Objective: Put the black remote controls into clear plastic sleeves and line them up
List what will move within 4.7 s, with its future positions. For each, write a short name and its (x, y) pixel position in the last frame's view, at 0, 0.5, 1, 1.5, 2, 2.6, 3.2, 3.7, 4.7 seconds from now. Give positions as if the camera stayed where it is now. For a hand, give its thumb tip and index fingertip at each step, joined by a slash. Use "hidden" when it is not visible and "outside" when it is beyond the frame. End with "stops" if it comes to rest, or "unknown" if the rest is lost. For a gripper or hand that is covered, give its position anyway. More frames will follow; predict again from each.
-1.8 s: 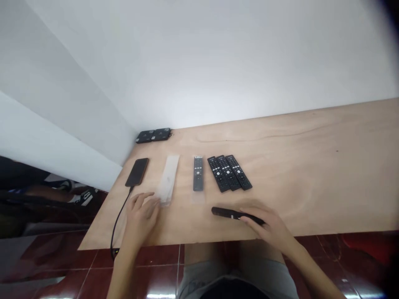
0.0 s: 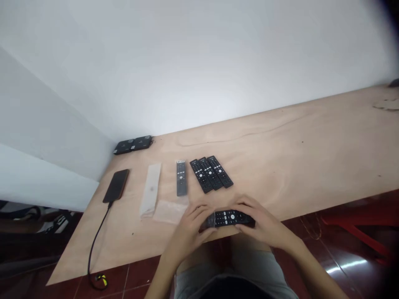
black remote control: (228, 218) (219, 220) (212, 220) (195, 227) (202, 224) (217, 219) (202, 209) (188, 184) (189, 177)
black remote in clear sleeve: (181, 178) (181, 178) (181, 178) (181, 178) (181, 178) (181, 178) (171, 182) (173, 181) (178, 180)
clear plastic sleeve: (183, 214) (184, 226) (187, 227) (199, 226) (209, 220) (220, 219) (205, 211) (189, 187) (189, 182)
left hand: (214, 228)/(217, 209) (211, 229)/(212, 208) (206, 229)/(208, 208) (220, 228)/(223, 208) (213, 229)/(214, 212) (192, 200)/(194, 186) (176, 197)/(177, 187) (176, 200)/(180, 189) (183, 211)/(191, 207)
right hand: (240, 225)/(228, 211) (226, 226)/(215, 210) (238, 211)/(229, 199) (224, 220)/(217, 202) (240, 209)/(236, 203) (240, 228)/(233, 224) (219, 223)/(210, 219) (189, 206)/(185, 195) (203, 208)/(196, 198)

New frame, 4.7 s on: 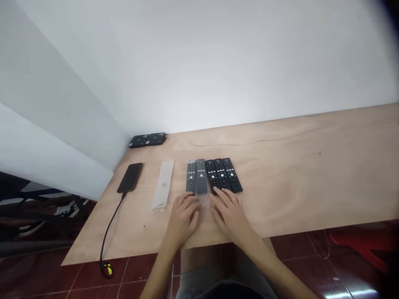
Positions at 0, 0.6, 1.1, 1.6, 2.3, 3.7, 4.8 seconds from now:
black remote control: (213, 177) (233, 215) (225, 219) (224, 221) (225, 220) (235, 213) (245, 226)
clear plastic sleeve: hidden hidden hidden hidden hidden (164, 184) (194, 209)
left hand: (194, 210)/(203, 207) (208, 220)/(210, 208) (212, 221)/(215, 214) (216, 220)/(218, 213) (202, 230)/(202, 214) (158, 205)/(161, 205) (219, 224)/(220, 221)
right hand: (214, 209)/(208, 198) (247, 226)/(238, 219) (239, 221)/(230, 208) (233, 227)/(226, 209) (235, 227)/(228, 211) (241, 216)/(236, 205) (255, 232)/(246, 215)

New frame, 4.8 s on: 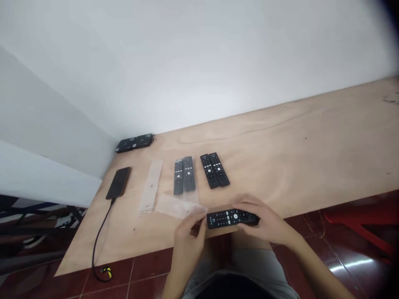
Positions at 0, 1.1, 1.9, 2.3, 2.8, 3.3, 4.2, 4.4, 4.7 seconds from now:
black remote control: (233, 218) (237, 215) (228, 222) (227, 220) (225, 219) (224, 220) (210, 221) (206, 220) (207, 218)
clear plastic sleeve: (181, 208) (180, 211) (178, 214) (174, 218) (174, 218) (179, 218) (181, 229) (183, 226) (184, 225)
left hand: (205, 220)/(208, 217) (205, 226)/(205, 218) (203, 226)/(205, 224) (200, 232)/(204, 230) (200, 232)/(208, 228) (201, 231)/(210, 221) (204, 230)/(207, 207) (206, 226)/(210, 204) (203, 226)/(204, 205)
right hand: (241, 224)/(231, 209) (244, 219)/(235, 206) (238, 229)/(227, 215) (235, 225)/(224, 213) (234, 223)/(224, 211) (235, 225)/(221, 214) (224, 226)/(208, 216) (218, 225)/(206, 210) (233, 206)/(225, 194)

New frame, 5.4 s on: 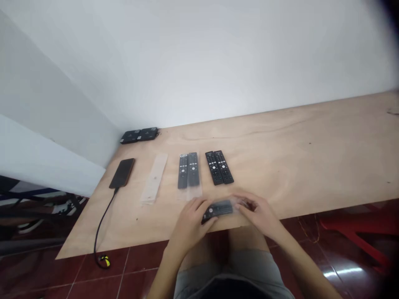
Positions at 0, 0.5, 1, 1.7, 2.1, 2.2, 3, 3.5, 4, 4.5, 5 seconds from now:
black remote control: (208, 213) (231, 211) (215, 203) (201, 169) stops
black remote control: (214, 168) (214, 168) (214, 168) (214, 168) (214, 168) (215, 174) (213, 213) stops
clear plastic sleeve: (210, 212) (234, 211) (216, 205) (201, 173) stops
left hand: (214, 217)/(217, 202) (203, 205)/(207, 197) (189, 200)/(192, 197) (194, 208)/(198, 197) (195, 209)/(198, 204) (194, 209)/(198, 204) (202, 216)/(205, 209) (204, 213)/(203, 208) (205, 222)/(207, 205) (194, 223)/(192, 207) (205, 222)/(207, 210)
right hand: (236, 204)/(233, 195) (244, 218)/(235, 213) (222, 219)/(213, 206) (202, 188)/(201, 189) (211, 198)/(207, 188) (214, 201)/(210, 194) (229, 211)/(218, 206) (222, 217)/(213, 202) (223, 216)/(215, 202) (223, 217)/(215, 203) (222, 219)/(213, 205)

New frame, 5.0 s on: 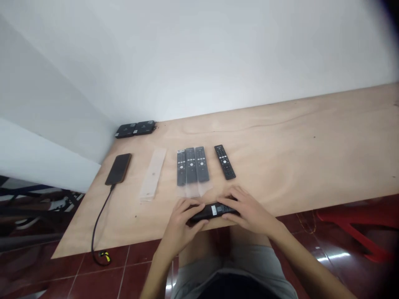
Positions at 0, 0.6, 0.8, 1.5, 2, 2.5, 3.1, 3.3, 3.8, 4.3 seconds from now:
black remote control: (214, 211) (225, 206) (225, 203) (238, 211) (237, 213) (233, 209) (228, 211) (223, 211) (220, 211) (196, 219)
clear plastic sleeve: hidden hidden (154, 174) (183, 191) (187, 200) (184, 203) (184, 208) (188, 216) (192, 219) (201, 217)
left hand: (206, 219)/(208, 207) (167, 206)/(173, 197) (146, 199)/(150, 193) (202, 211)/(207, 209) (211, 217)/(213, 214) (207, 219)/(215, 209) (211, 219)/(217, 201) (217, 217)/(224, 200) (213, 220)/(218, 200) (227, 211)/(234, 201)
right hand: (223, 216)/(215, 201) (231, 205)/(225, 199) (232, 202)/(224, 196) (245, 216)/(236, 200) (246, 218)/(235, 202) (242, 215)/(232, 199) (238, 216)/(228, 200) (235, 217)/(223, 201) (245, 204)/(236, 189) (229, 208)/(223, 190)

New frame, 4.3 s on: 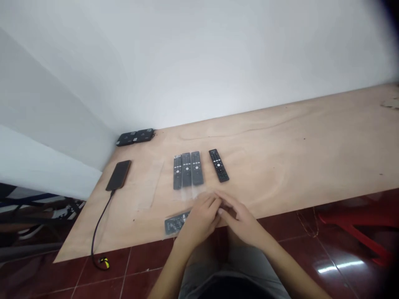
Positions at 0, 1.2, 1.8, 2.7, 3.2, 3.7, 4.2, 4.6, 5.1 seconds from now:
black remote control: (190, 220) (222, 201) (205, 166) (206, 170) stops
black remote control: (219, 165) (219, 165) (219, 165) (220, 167) (246, 205) (211, 212) stops
clear plastic sleeve: (195, 218) (224, 204) (206, 170) (208, 175) stops
left hand: (220, 213)/(227, 203) (196, 206)/(201, 201) (197, 206)/(200, 201) (205, 217)/(208, 198) (201, 216)/(204, 203) (200, 214)/(201, 207) (200, 214)/(203, 201) (190, 218)/(190, 205) (200, 219)/(201, 208)
right hand: (221, 209)/(216, 192) (231, 222)/(223, 209) (204, 180)/(202, 172) (222, 189)/(218, 182) (261, 212)/(252, 206) (221, 213)/(214, 202) stops

